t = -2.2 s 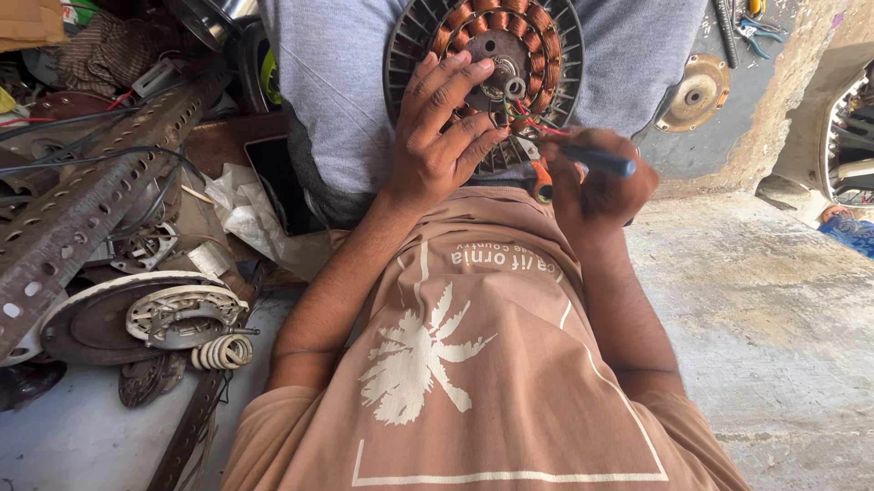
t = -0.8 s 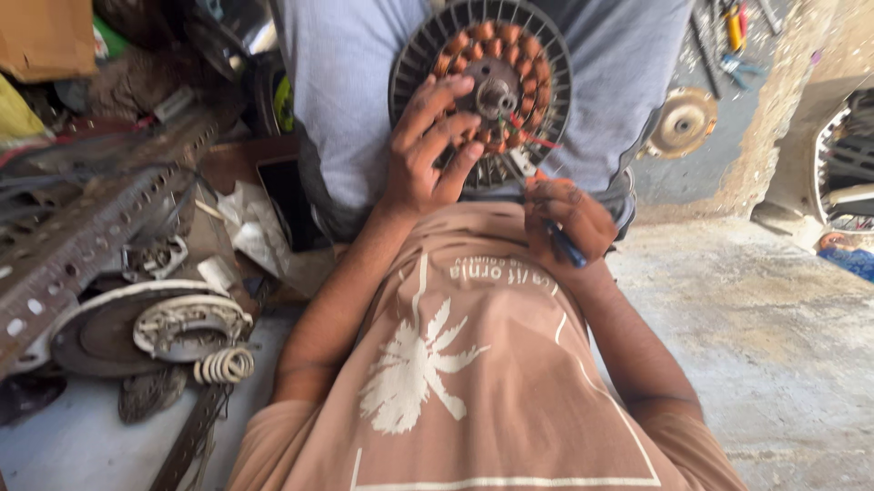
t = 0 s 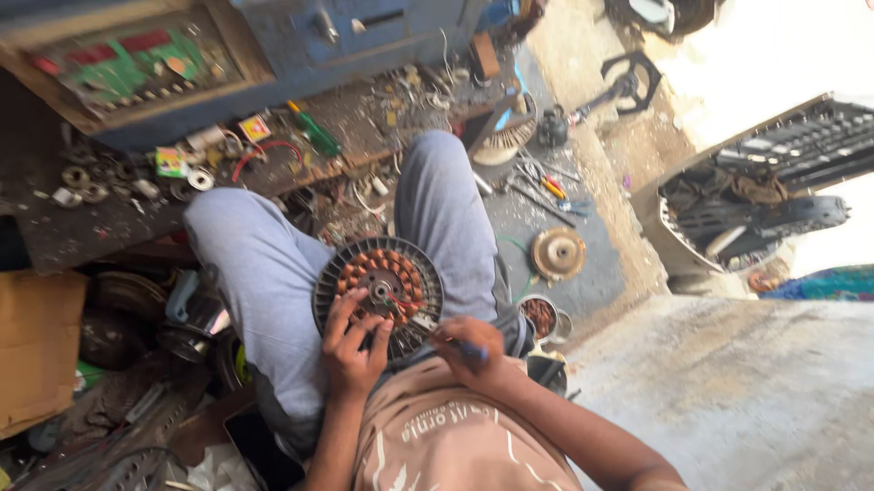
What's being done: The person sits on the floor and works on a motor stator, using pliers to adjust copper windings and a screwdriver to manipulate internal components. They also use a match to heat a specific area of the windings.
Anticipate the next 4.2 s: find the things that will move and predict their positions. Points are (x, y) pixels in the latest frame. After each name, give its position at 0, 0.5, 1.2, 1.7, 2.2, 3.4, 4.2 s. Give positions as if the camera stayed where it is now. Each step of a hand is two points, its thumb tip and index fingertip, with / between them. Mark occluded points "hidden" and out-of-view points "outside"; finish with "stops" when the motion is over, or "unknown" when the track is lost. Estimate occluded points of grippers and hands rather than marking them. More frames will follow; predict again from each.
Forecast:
blue-handled screwdriver: (459, 345) (436, 270) (428, 272) stops
motor stator with copper windings: (380, 288) (381, 291) (398, 291) (372, 289) (344, 286) (352, 281) (333, 272)
left hand: (388, 320)/(379, 317) (387, 323)/(379, 321) (401, 320)/(393, 320) (377, 318)/(375, 316) (381, 317)/(373, 312) (400, 316)/(395, 310) (350, 317)/(338, 308)
right hand: (434, 345)/(443, 335) (443, 286)/(442, 270) (413, 332)/(406, 318) (414, 328)/(411, 317) (444, 285)/(446, 285) (399, 316)/(400, 307) (449, 258)/(453, 263)

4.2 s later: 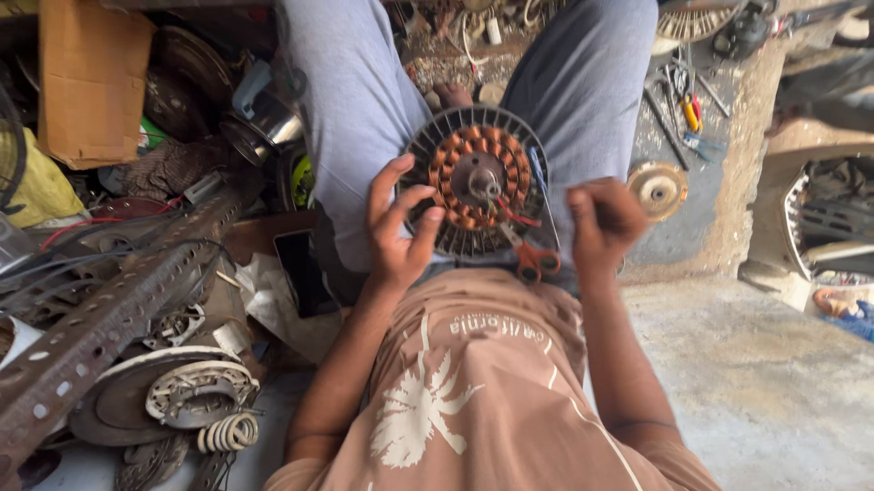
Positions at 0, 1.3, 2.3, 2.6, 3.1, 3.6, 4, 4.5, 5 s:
yellow and red matchbox: hidden (443, 165) (494, 293) (483, 267) (471, 247) (471, 247) (471, 249) (465, 256) (487, 256)
left hand: (439, 209)/(429, 193) (420, 164)/(426, 140) (477, 278)/(489, 271) (464, 261)/(472, 238) (456, 251)/(458, 226) (458, 250)/(457, 232) (457, 254)/(453, 233) (446, 260)/(447, 241) (444, 257)/(441, 231)
right hand: (574, 185)/(576, 193) (672, 159)/(678, 155) (496, 287)/(501, 279) (508, 259)/(513, 236) (479, 274)/(486, 260) (483, 257)/(487, 242) (484, 259)/(485, 248) (472, 266)/(473, 252) (478, 273)/(482, 254)

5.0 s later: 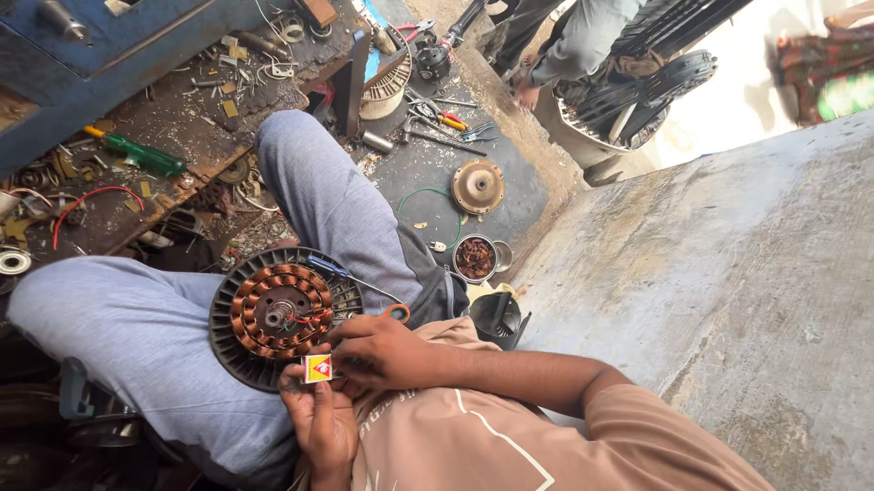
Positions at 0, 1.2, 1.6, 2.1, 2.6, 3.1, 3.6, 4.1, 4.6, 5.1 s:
motor stator with copper windings: (281, 311) (281, 311) (281, 311) (281, 311) (281, 311) (281, 311) (281, 311) (262, 302) (294, 294) (248, 282)
yellow and red matchbox: (318, 368) (314, 341) (319, 341) (315, 342) (318, 355) (313, 364) (315, 360) (285, 368) stops
matchstick: hidden hidden hidden (333, 339) (364, 307) (369, 301) (364, 338) (368, 283) (296, 220) (275, 209)
left hand: (322, 383)/(303, 366) (330, 351)/(301, 329) (338, 351)/(307, 329) (333, 353)/(304, 328) (356, 367)/(299, 339) (354, 374)/(291, 354) (337, 365)/(296, 349) (298, 293)/(282, 275) (239, 242)/(261, 238) (197, 277)/(207, 251)
right hand: (347, 375)/(335, 360) (348, 343)/(343, 336) (345, 347)/(341, 339) (344, 357)/(341, 348) (370, 314)/(369, 311) (371, 305)/(369, 301) (357, 339)/(355, 336) (373, 284)/(370, 282) (295, 222)/(292, 220) (274, 210)/(272, 208)

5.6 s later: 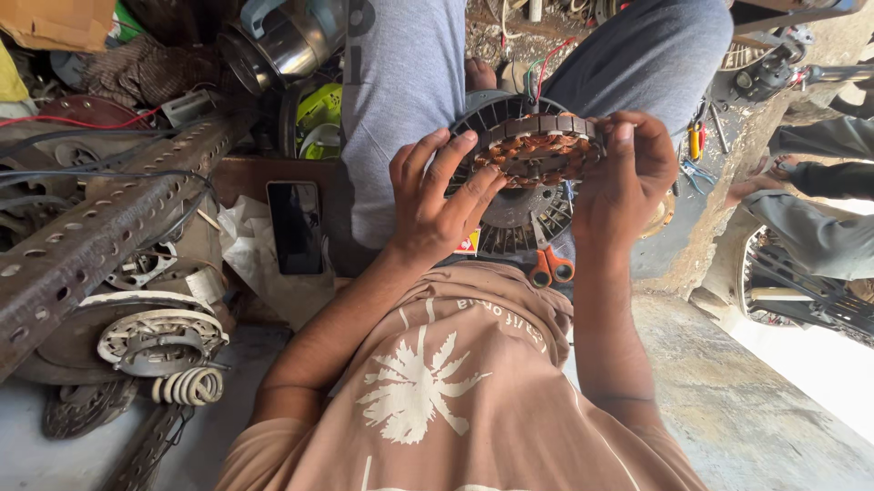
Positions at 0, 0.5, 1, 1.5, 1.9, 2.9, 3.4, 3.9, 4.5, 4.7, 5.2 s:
motor stator with copper windings: (539, 149) (545, 162) (552, 171) (562, 175) (562, 175) (562, 175) (562, 175) (562, 175) (562, 175) (563, 163) (562, 154)
yellow and red matchbox: (468, 241) (468, 241) (468, 241) (468, 241) (468, 241) (492, 258) (489, 262) (481, 266) (474, 218) stops
matchstick: (610, 131) (609, 164) (624, 190) (625, 197) (619, 206) (514, 271) (509, 272) (504, 272) (542, 205) (535, 194) (545, 186)
left hand: (500, 183)/(492, 169) (501, 222)/(497, 212) (490, 182)/(487, 171) (500, 199)/(487, 191) (491, 237)/(480, 226) (490, 275)/(492, 246) (488, 282)/(492, 253) (480, 285)/(485, 254) (461, 166)/(510, 122) (614, 159)/(604, 195) (603, 177)/(586, 209)
right hand: (625, 126)/(623, 121) (638, 155)/(637, 145) (653, 179)/(652, 173) (651, 182)/(649, 175) (636, 199)/(642, 194) (523, 269)/(522, 265) (538, 255)/(525, 249) (516, 270)/(508, 269) (557, 218)/(579, 208) (549, 205)/(575, 202) (557, 197)/(588, 213)

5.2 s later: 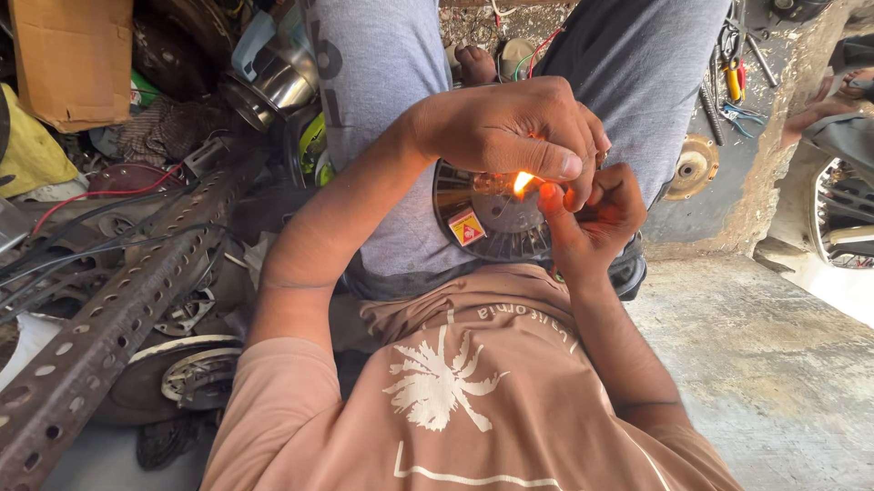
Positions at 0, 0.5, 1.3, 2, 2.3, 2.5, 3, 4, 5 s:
matchstick: (535, 181) (530, 183) (515, 202) (510, 205) (509, 189) (510, 185) (512, 183) (501, 204) (512, 184)
left hand: (570, 178)/(567, 208) (567, 174)/(566, 203) (569, 169)/(564, 202) (567, 167)/(568, 200) (568, 165)/(567, 203) (570, 165)/(564, 201) stops
right hand: (549, 191)/(586, 203) (545, 192)/(574, 201) (530, 212)/(563, 222) (528, 214)/(562, 216) (527, 198)/(559, 208) (528, 194)/(559, 202) (527, 190)/(554, 193) (520, 213)/(549, 218) (528, 192)/(553, 181)

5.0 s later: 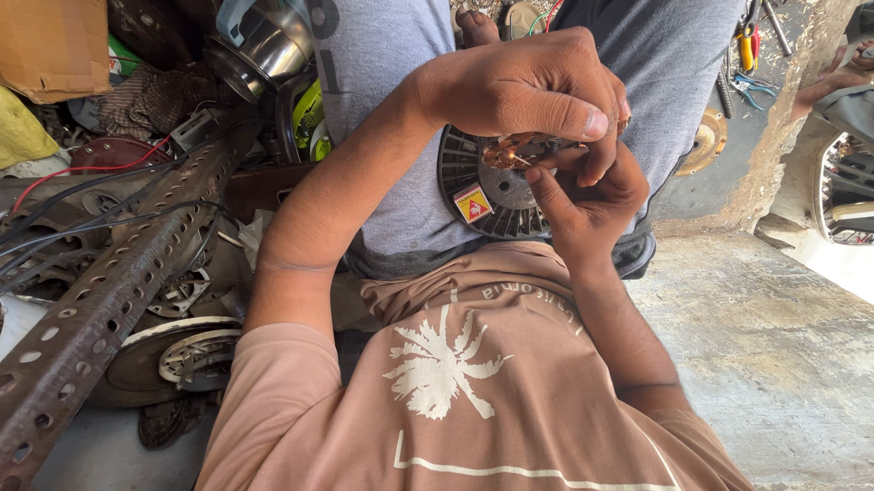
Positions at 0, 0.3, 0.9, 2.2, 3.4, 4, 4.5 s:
motor stator with copper windings: (544, 138) (542, 137) (543, 138) (542, 123) (502, 89) stops
matchstick: (520, 161) (517, 170) (541, 161) (530, 200) hidden hidden hidden
left hand: (598, 136)/(589, 175) (593, 137)/(583, 177) (596, 136)/(582, 171) (602, 70)/(618, 112) (554, 50)/(589, 92) (552, 56)/(587, 97) (542, 61)/(552, 114)
right hand: (537, 170)/(564, 158) (534, 178)/(560, 174) (560, 169)/(601, 181) (552, 202)/(598, 204) (558, 94)/(600, 83) (553, 97)/(587, 84) (556, 98)/(604, 79)

